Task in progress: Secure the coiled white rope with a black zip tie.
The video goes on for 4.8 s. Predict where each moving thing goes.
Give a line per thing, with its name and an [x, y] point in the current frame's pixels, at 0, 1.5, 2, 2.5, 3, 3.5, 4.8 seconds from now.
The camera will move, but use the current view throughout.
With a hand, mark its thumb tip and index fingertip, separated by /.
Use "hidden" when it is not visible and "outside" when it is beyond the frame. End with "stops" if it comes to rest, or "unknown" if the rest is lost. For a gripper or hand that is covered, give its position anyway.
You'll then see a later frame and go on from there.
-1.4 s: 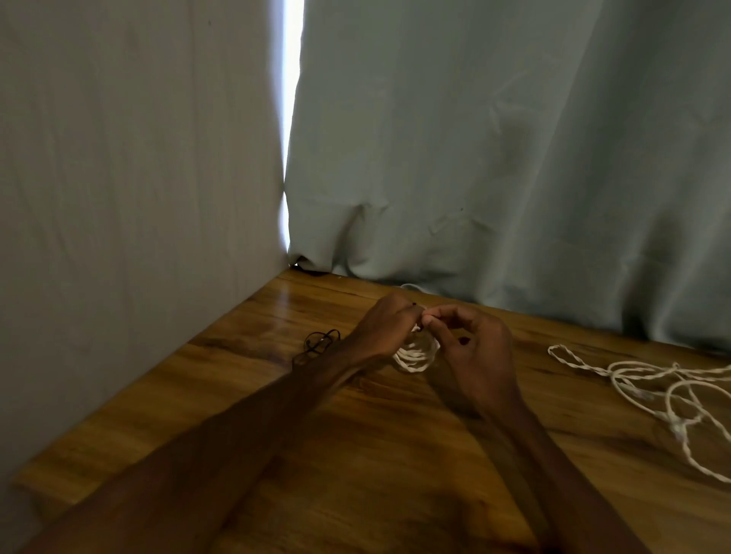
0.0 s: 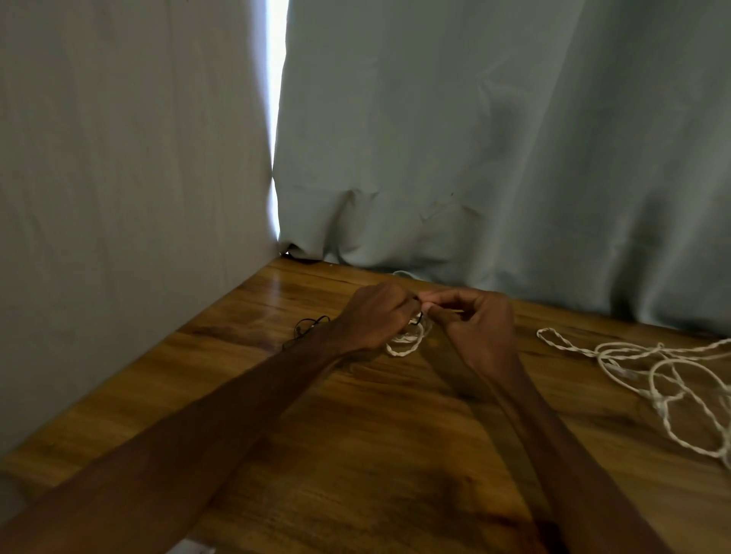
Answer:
coiled twisted white rope: [407, 332] [427, 324] [424, 317] [421, 322] [423, 309] [431, 314] [428, 323]
black zip tie: [420, 308] hidden hidden [432, 305] hidden hidden [439, 300]
left hand: [415, 298]/[409, 320] [429, 324]/[416, 332] [431, 305]/[428, 295] [428, 295]/[424, 295] [433, 303]/[430, 302] [444, 306]/[443, 299] [433, 295]/[430, 296]
right hand: [427, 307]/[425, 295] [444, 320]/[436, 327] [434, 293]/[435, 304] [439, 304]/[440, 304] [442, 306]/[443, 306] [454, 310]/[450, 305] [451, 297]/[457, 295]

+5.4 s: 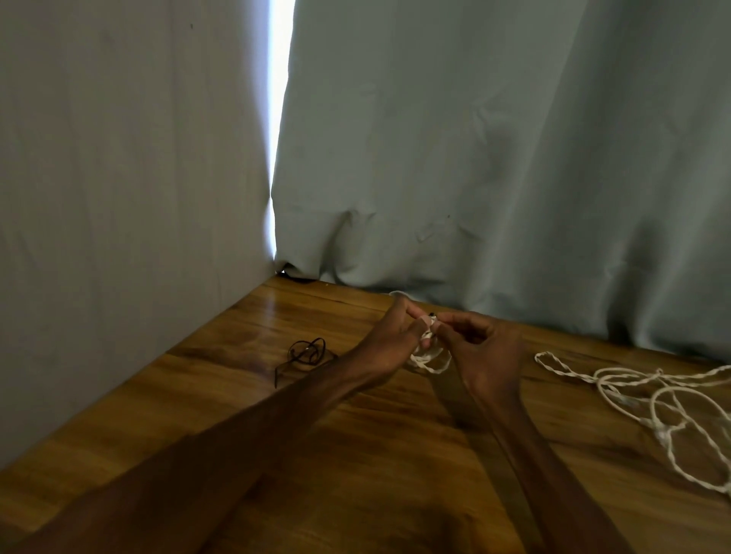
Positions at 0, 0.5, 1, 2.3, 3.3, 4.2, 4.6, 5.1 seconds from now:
coiled twisted white rope: [429, 348] [426, 346] [427, 350] [425, 349] [421, 362] [441, 373] [434, 374] [420, 371]
black zip tie: [433, 319] [436, 322] [436, 324] [435, 337] [433, 341] [453, 342] [450, 339] [437, 340]
left hand: [429, 317]/[427, 318] [430, 319]/[428, 320] [430, 320]/[428, 321] [425, 341]/[431, 338] [429, 325]/[432, 332] [454, 342]/[443, 364] [453, 347]/[443, 355] [439, 345]/[430, 363]
right hand: [438, 325]/[441, 314] [437, 329]/[441, 321] [438, 332]/[442, 324] [440, 347]/[444, 336] [444, 329]/[440, 329] [466, 327]/[457, 325] [458, 327]/[452, 326] [444, 330]/[440, 328]

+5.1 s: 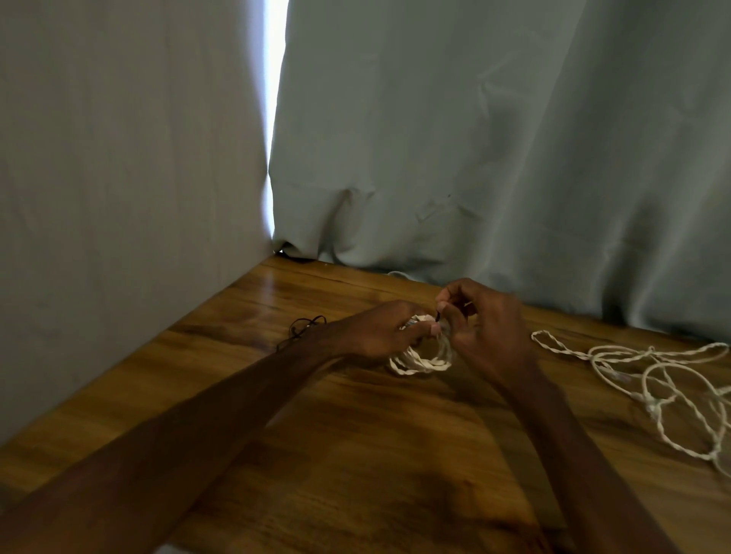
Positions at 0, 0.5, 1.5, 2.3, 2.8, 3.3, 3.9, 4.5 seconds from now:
coiled twisted white rope: [420, 347] [427, 338] [427, 329] [424, 323] [425, 324] [429, 327] [433, 328] [435, 332]
black zip tie: [439, 316] [447, 305] [444, 299] [441, 295] [441, 300] [446, 298] [449, 300] [450, 305]
left hand: [440, 322]/[431, 339] [448, 307]/[436, 331] [442, 301]/[442, 305] [435, 294]/[434, 299] [437, 300]/[436, 298] [439, 301]/[439, 299] [442, 303]/[444, 300] [444, 307]/[446, 306]
right hand: [445, 307]/[442, 305] [461, 296]/[454, 293] [446, 297]/[447, 288] [456, 287]/[447, 286] [447, 306]/[447, 295] [457, 301]/[449, 288] [458, 298]/[451, 292] [460, 307]/[454, 300]

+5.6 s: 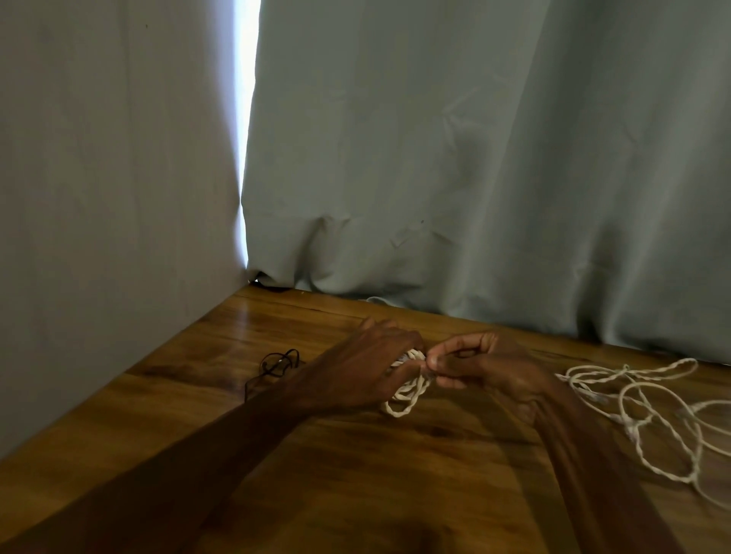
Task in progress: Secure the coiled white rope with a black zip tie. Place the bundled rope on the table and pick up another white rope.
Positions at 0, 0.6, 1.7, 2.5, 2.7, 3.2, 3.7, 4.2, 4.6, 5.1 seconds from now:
coiled twisted white rope: [408, 382] [402, 380] [398, 363] [434, 368] [485, 391] [728, 526] outside outside stops
black zip tie: [426, 361] [422, 361] [414, 335] [448, 348] [501, 367] outside outside outside stops
smooth white rope cable: [692, 417] [692, 417] [692, 417] [692, 417] [692, 417] [692, 417] [692, 417] [692, 417] outside [635, 329]
left hand: [424, 362]/[427, 354] [416, 358]/[411, 362] [413, 334]/[411, 340] [394, 324]/[407, 354] [427, 352]/[433, 371] [629, 494]/[632, 504] outside/[657, 539] [533, 451]/[533, 443] [495, 416]/[502, 420] [502, 376]/[490, 355]
right hand: [436, 370]/[429, 361] [429, 359]/[425, 358] [426, 353]/[418, 338] [455, 364]/[449, 373] [516, 389]/[507, 402] outside outside outside outside [645, 212]/[640, 225]

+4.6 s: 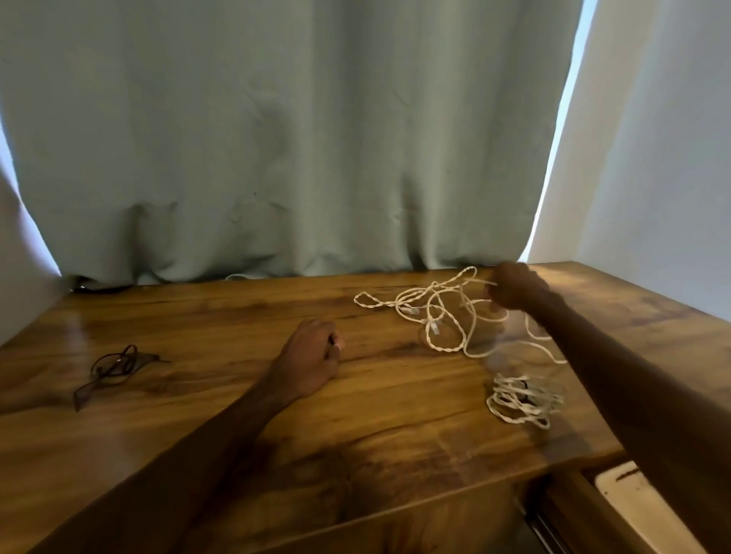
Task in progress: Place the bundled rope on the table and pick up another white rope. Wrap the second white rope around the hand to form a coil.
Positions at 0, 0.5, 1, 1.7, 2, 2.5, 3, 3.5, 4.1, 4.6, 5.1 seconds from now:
smooth white rope cable: [491, 316] [376, 258] [318, 318] [288, 349] [296, 348] [301, 339] [295, 353] [282, 358] [288, 330] [295, 285] [295, 317]
left hand: [335, 346]/[340, 348] [329, 313]/[321, 300] [231, 317]/[241, 284] [235, 276]/[241, 294] [244, 282]/[242, 296] [247, 269]/[252, 264] [262, 287]/[280, 252] [258, 291]/[264, 255] [243, 299]/[256, 287] [280, 292]/[270, 330] [258, 267]/[277, 251]
right hand: [490, 294]/[494, 288] [395, 164]/[397, 175] [323, 214]/[317, 224] [309, 288]/[298, 289] [290, 291]/[293, 317] [266, 323]/[269, 319] [279, 342]/[267, 344] [259, 361]/[249, 366] [286, 319]/[273, 317] [330, 265]/[327, 272] [278, 342]/[278, 350]

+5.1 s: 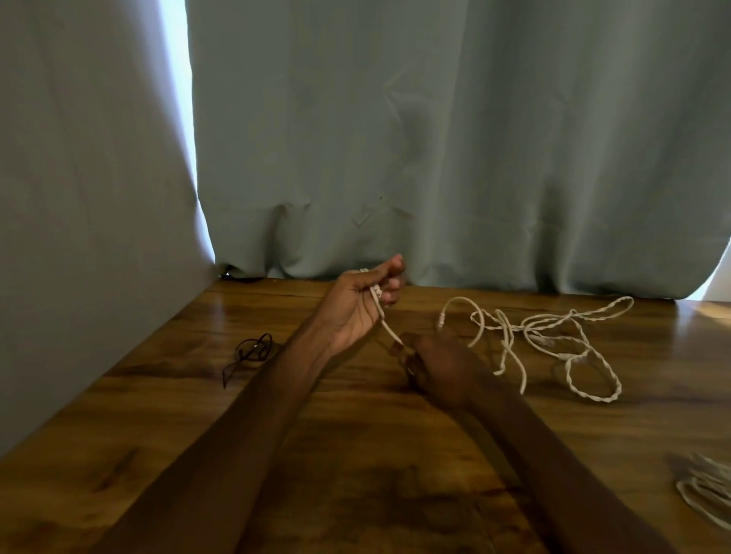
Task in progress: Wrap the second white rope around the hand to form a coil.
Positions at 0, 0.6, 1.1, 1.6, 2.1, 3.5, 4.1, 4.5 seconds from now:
smooth white rope cable: [423, 331] [393, 344] [416, 339] [421, 338] [421, 324] [439, 351] [406, 366] [448, 344]
left hand: [393, 274]/[410, 259] [369, 298]/[366, 275] [426, 322]/[403, 334] [359, 255]/[344, 284] [419, 291]/[404, 319] [407, 278]/[413, 291] [373, 289]/[369, 271] [411, 324]/[419, 341]
right hand: [400, 354]/[399, 362] [400, 356]/[398, 366] [431, 340]/[431, 345] [453, 348]/[465, 353] [483, 270]/[473, 254] [433, 351]/[428, 341] [403, 357]/[393, 370] [445, 317]/[426, 322]

